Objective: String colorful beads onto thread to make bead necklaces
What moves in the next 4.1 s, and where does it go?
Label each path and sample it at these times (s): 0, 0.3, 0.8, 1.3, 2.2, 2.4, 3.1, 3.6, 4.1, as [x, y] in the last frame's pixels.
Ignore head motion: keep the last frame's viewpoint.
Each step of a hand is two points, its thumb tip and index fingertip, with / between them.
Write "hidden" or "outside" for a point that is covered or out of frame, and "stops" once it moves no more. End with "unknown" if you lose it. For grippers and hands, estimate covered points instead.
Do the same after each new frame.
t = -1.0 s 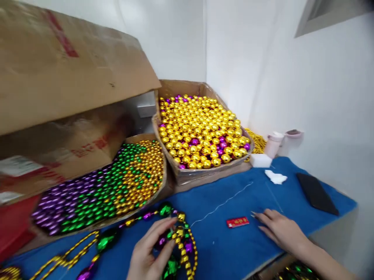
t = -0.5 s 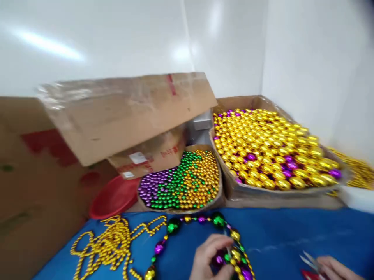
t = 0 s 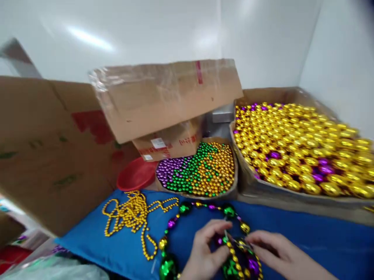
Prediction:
large green, purple and gold bead necklace: [210, 237] [218, 233] [217, 232] [219, 232] hidden hidden [217, 232] stops
pink thread snips: [283, 252] [246, 237] [248, 238] [250, 240] [294, 262] [299, 274] stops
red lighter: outside outside outside outside outside outside [299, 257] [260, 242] [258, 241]
left hand: [236, 253]/[235, 231] [235, 250]/[238, 228] [238, 249]/[241, 227] [238, 252]/[245, 231] unknown

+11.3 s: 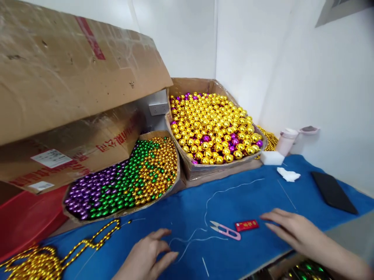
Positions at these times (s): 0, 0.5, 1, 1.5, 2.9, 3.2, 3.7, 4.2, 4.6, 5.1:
white thread: [207, 202] [210, 201] [206, 190] [206, 204] [209, 203] [217, 196] [219, 193] stops
long gold bead strand: [38, 263] [38, 263] [38, 263] [38, 263] [38, 263] outside outside outside outside outside
left hand: [175, 253]/[173, 260] [203, 216]/[204, 207] [166, 207]/[173, 213] [147, 232]/[154, 234] [131, 226]/[135, 228] [160, 230]/[162, 240] [167, 238]/[168, 252] [164, 235]/[165, 243] [170, 243]/[174, 238] [168, 241]/[170, 252]
right hand: [259, 223]/[249, 219] [206, 214]/[207, 212] [228, 185]/[228, 189] [236, 188]/[234, 188] [180, 253]/[182, 255] [170, 245]/[163, 249] [174, 241]/[174, 244] [180, 249]/[173, 252] [174, 248]/[161, 239] [182, 243]/[176, 250]

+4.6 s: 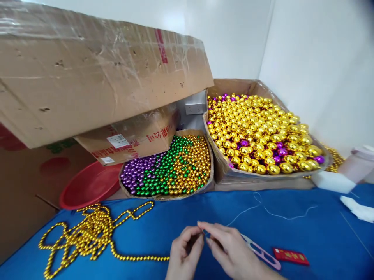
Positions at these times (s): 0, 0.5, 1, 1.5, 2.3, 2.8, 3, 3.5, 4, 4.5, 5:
long gold bead strand: [91, 232] [88, 235] [87, 236] [91, 233] [89, 237] [83, 240] [73, 247] [50, 254] [102, 235] [103, 233] [96, 239]
short gold bead strand: hidden hidden hidden hidden hidden hidden hidden [181, 210] [196, 273] outside outside
left hand: [205, 237]/[207, 233] [203, 234]/[204, 246] [206, 241]/[206, 251] [206, 241]/[212, 240] [203, 237]/[205, 247] [193, 235]/[196, 238] [184, 239]/[180, 204] [145, 226]/[150, 223] outside outside outside
right hand: [208, 243]/[196, 229] [216, 242]/[210, 247] [211, 238]/[200, 232] [212, 240]/[203, 238] [215, 215]/[212, 219] [204, 228]/[198, 219] [196, 231]/[182, 228] [220, 196]/[223, 198] [243, 260]/[242, 267] [242, 274]/outside outside

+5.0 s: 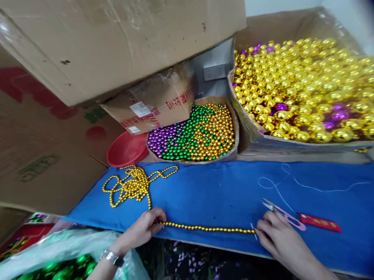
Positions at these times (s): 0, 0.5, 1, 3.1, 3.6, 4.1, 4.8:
pink thread snips: [285, 215] [285, 215] [285, 215] [280, 206] [238, 186] [230, 172] [259, 175]
white thread: [286, 177] [286, 176] [282, 177] [267, 178] [273, 176] [276, 175] [292, 174]
long gold bead strand: [134, 185] [133, 187] [134, 185] [140, 171] [129, 182] [128, 181] [135, 177]
short gold bead strand: [210, 229] [208, 229] [205, 226] [307, 162] stops
left hand: [164, 224]/[165, 224] [161, 222]/[163, 224] [164, 219]/[165, 222] [169, 177]/[167, 178] [166, 178]/[164, 183] [164, 176]/[162, 180] [180, 174]/[182, 175]
right hand: [259, 229]/[259, 234] [258, 231]/[258, 233] [258, 225]/[260, 232] [288, 217]/[279, 201] [243, 190]/[235, 182] [229, 176]/[229, 172] [256, 181]/[256, 176]

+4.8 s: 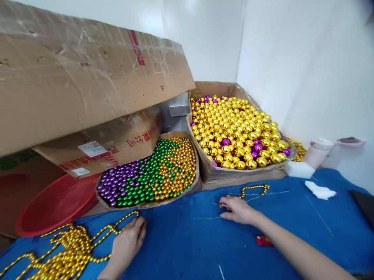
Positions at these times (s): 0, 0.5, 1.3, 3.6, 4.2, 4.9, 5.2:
pink thread snips: [224, 206] [222, 244] outside [308, 248] stops
white thread: [245, 201] [246, 215] [291, 255] hidden [242, 234] [234, 233] [234, 233]
long gold bead strand: [70, 250] [103, 229] stops
short gold bead strand: [255, 188] [254, 188] [248, 200] stops
long beading needle: [318, 215] [318, 215] [318, 215] [312, 202] [251, 235] [236, 232] [235, 232]
left hand: [143, 225]/[145, 226] [193, 218]/[197, 215] [280, 267]/[282, 278] unknown
right hand: [222, 214]/[222, 207] [222, 249]/[219, 246] outside [316, 210]/[316, 209] [263, 237]/[253, 236] [248, 238]/[242, 241] [247, 239]/[241, 241]

